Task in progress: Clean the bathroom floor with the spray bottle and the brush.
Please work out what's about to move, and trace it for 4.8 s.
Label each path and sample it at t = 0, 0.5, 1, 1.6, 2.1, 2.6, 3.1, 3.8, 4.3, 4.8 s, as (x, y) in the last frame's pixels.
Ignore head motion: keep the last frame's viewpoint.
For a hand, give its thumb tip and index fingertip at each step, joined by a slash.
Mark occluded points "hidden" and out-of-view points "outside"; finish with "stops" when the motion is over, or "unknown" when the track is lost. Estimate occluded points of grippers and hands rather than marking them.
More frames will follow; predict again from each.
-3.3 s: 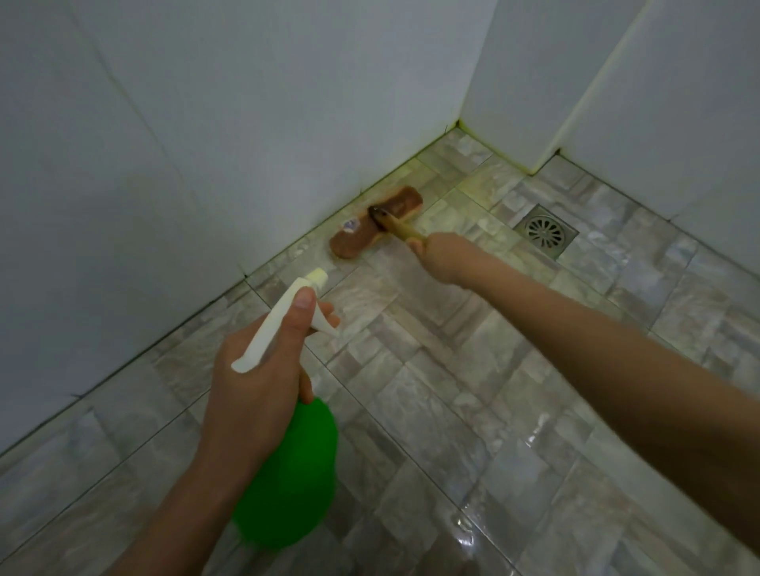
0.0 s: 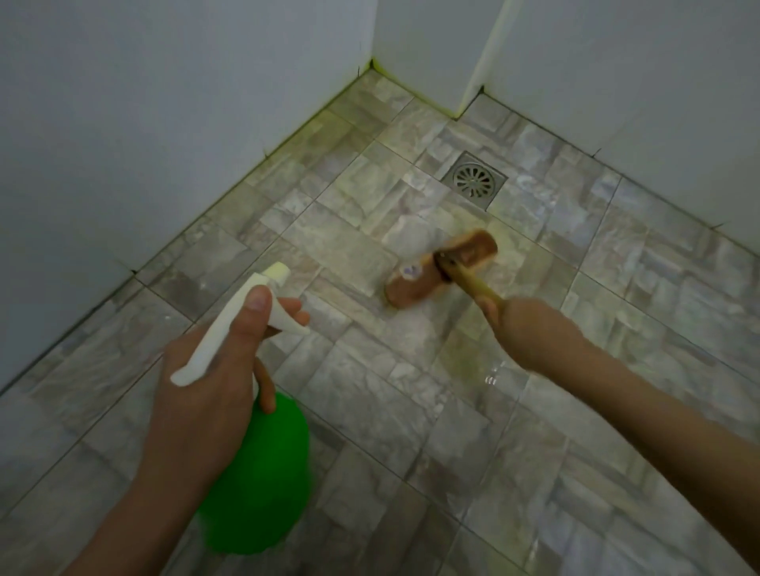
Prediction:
green spray bottle with white trigger: (264, 439) (282, 509) (337, 564) outside outside outside outside outside outside (678, 546)
wooden-handled scrub brush: (452, 270) (467, 263) (542, 358) (626, 388) (703, 461) (759, 544) outside outside outside outside
left hand: (263, 283)/(287, 340) (292, 328)/(342, 330) (379, 391)/(412, 384) (695, 433)/(628, 433) outside/(696, 490) outside/(745, 560) outside outside/(738, 489) outside/(739, 446) (749, 399)/(701, 418)
right hand: (481, 298)/(510, 334) (484, 291)/(506, 330) (563, 396)/(573, 439) (641, 433)/(632, 464) (716, 513)/(695, 549) outside outside outside outside outside

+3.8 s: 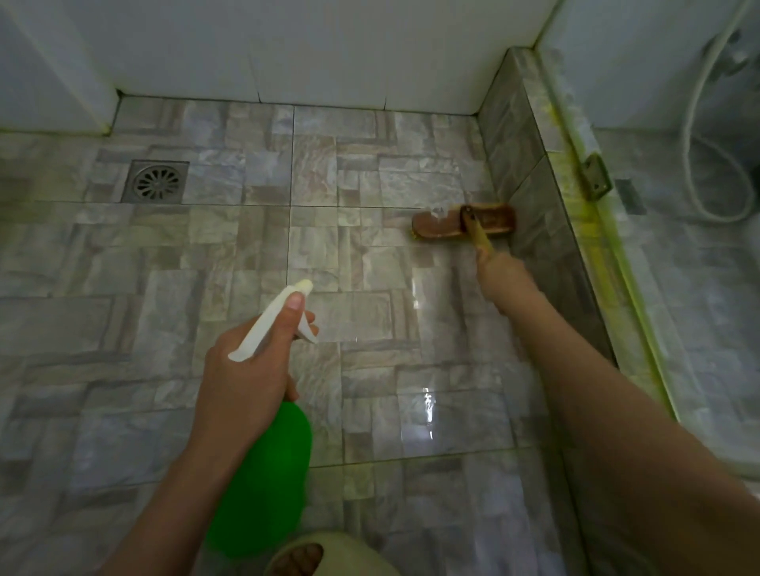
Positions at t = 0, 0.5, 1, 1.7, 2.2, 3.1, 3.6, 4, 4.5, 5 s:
green spray bottle with white trigger: (273, 443) (266, 416) (244, 405) (81, 506) outside outside outside outside outside outside
wooden-handled scrub brush: (474, 226) (462, 169) (455, 176) (414, 286) (422, 425) (283, 419) (261, 374) (227, 341) (182, 319) (216, 307)
left hand: (291, 292)/(324, 324) (269, 275)/(304, 295) (244, 268)/(282, 291) (137, 328)/(194, 344) (71, 485)/(160, 479) outside/(57, 541) outside/(8, 542) outside/(15, 507) outside outside
right hand: (482, 252)/(488, 267) (473, 191)/(474, 190) (473, 199)/(477, 185) (426, 320)/(443, 352) (447, 492)/(476, 490) (311, 474)/(350, 478) (290, 410)/(329, 419) (252, 378)/(290, 387) (210, 350)/(249, 362) (247, 333)/(283, 346)

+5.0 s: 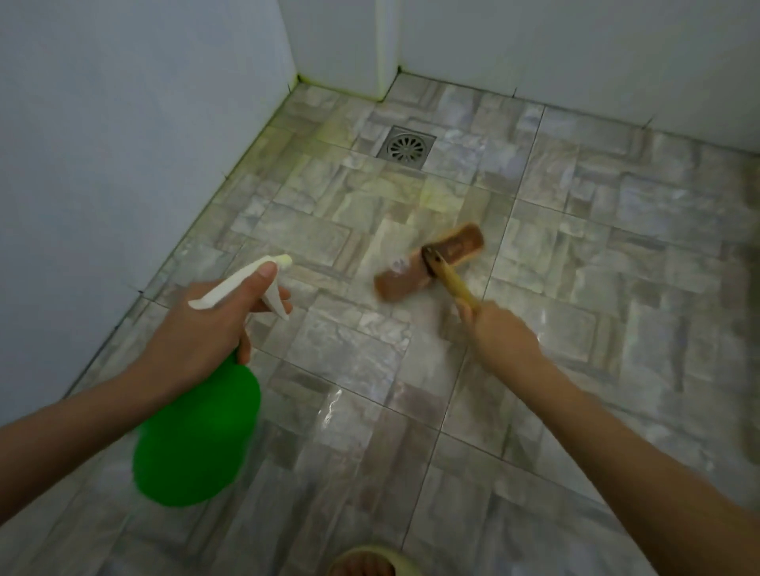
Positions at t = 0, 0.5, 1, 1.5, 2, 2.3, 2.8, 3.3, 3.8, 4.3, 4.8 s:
green spray bottle with white trigger: (214, 398) (247, 314) (220, 242) (234, 223) (233, 234) (257, 232) (267, 239) (233, 248) (155, 244) (108, 228) (123, 209)
wooden-handled scrub brush: (438, 264) (447, 243) (436, 218) (419, 195) (415, 162) (459, 232) (482, 212) (417, 197) (339, 215) (275, 159) (267, 117)
left hand: (272, 254)/(298, 271) (315, 160)/(332, 178) (255, 118)/(287, 148) (267, 117)/(291, 141) (274, 112)/(305, 148) (306, 117)/(328, 145) (315, 117)/(340, 143) (272, 127)/(298, 153) (192, 117)/(219, 136) (119, 111)/(163, 137) (144, 108)/(178, 125)
right hand: (459, 296)/(478, 322) (466, 273)/(485, 302) (453, 245)/(473, 274) (432, 224)/(448, 253) (423, 187)/(440, 218) (476, 267)/(497, 302) (506, 237)/(524, 272) (434, 222)/(449, 250) (359, 236)/(384, 261) (297, 164)/(324, 177) (290, 122)/(319, 130)

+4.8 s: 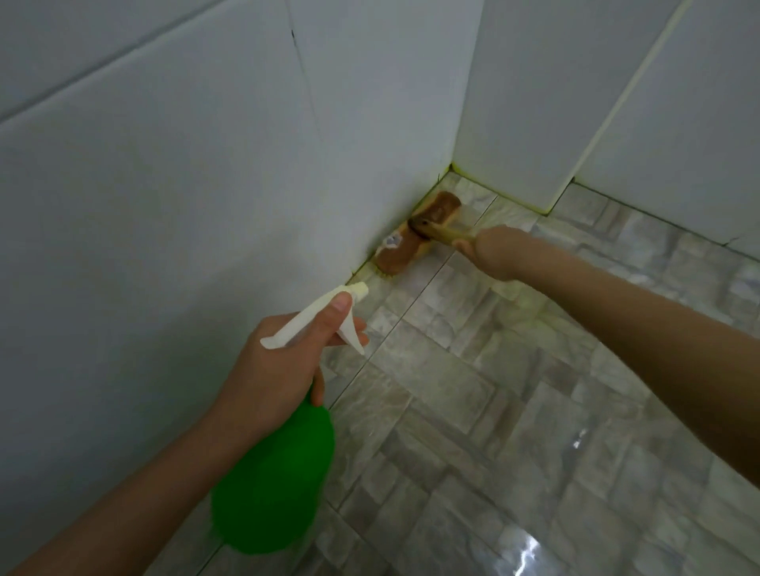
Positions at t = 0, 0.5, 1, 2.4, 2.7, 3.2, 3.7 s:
green spray bottle with white trigger: (289, 441) (334, 417) (346, 428) (452, 460) (521, 497) outside outside
wooden-handled scrub brush: (427, 229) (447, 205) (473, 217) (750, 286) outside outside outside
left hand: (343, 283)/(375, 305) (389, 285)/(413, 318) (411, 288)/(426, 316) (536, 324)/(546, 348) (643, 352)/(647, 393) outside outside
right hand: (454, 241)/(487, 258) (479, 214)/(494, 230) (500, 230)/(538, 248) (759, 305)/(746, 330) outside outside outside

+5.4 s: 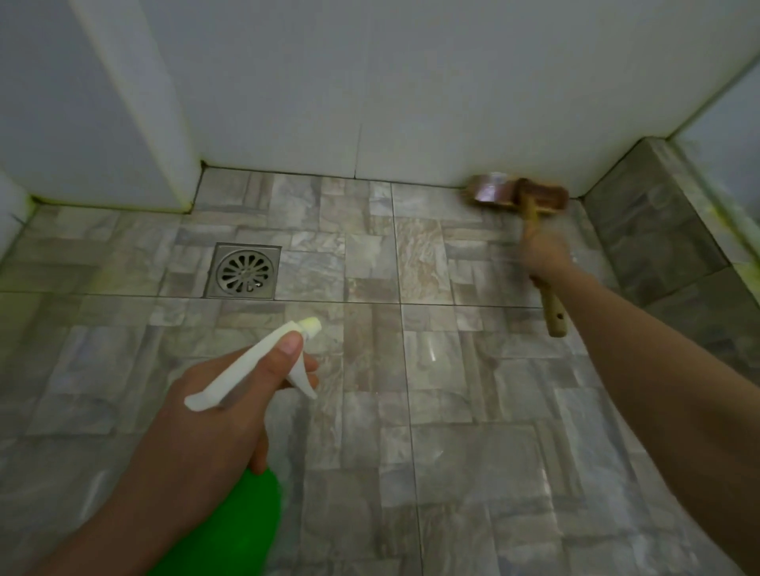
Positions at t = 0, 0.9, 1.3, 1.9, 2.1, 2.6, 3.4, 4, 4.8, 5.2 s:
green spray bottle with white trigger: hidden hidden (105, 474) outside outside outside outside outside outside outside
wooden-handled scrub brush: hidden hidden hidden (247, 174) (252, 201) outside (46, 245) (153, 249) (217, 249) (327, 288)

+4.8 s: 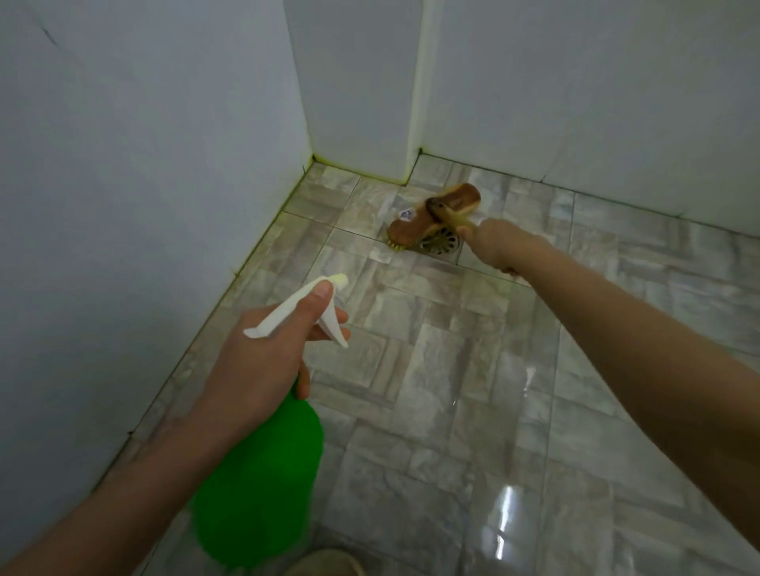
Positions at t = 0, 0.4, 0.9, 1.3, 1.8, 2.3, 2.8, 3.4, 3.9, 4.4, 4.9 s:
green spray bottle with white trigger: (273, 441) (304, 510) outside outside outside outside (543, 560) outside outside outside outside
wooden-handled scrub brush: (442, 214) (523, 262) (612, 418) (690, 528) outside outside outside (692, 474) (517, 415) (322, 381) (215, 418)
left hand: (329, 265)/(354, 305) (393, 334)/(409, 363) (515, 406)/(499, 443) (621, 468)/(596, 497) (729, 494)/(672, 533) (659, 467)/(648, 510) (649, 440)/(634, 485) (616, 480)/(577, 489) (470, 416)/(462, 442) (218, 435)/(254, 437) (107, 412)/(156, 405)
right hand: (462, 229)/(477, 243) (534, 282)/(543, 299) (628, 465)/(635, 506) outside outside outside outside (715, 543)/outside (543, 480)/(559, 502) (354, 427)/(382, 433) (263, 432)/(299, 416)

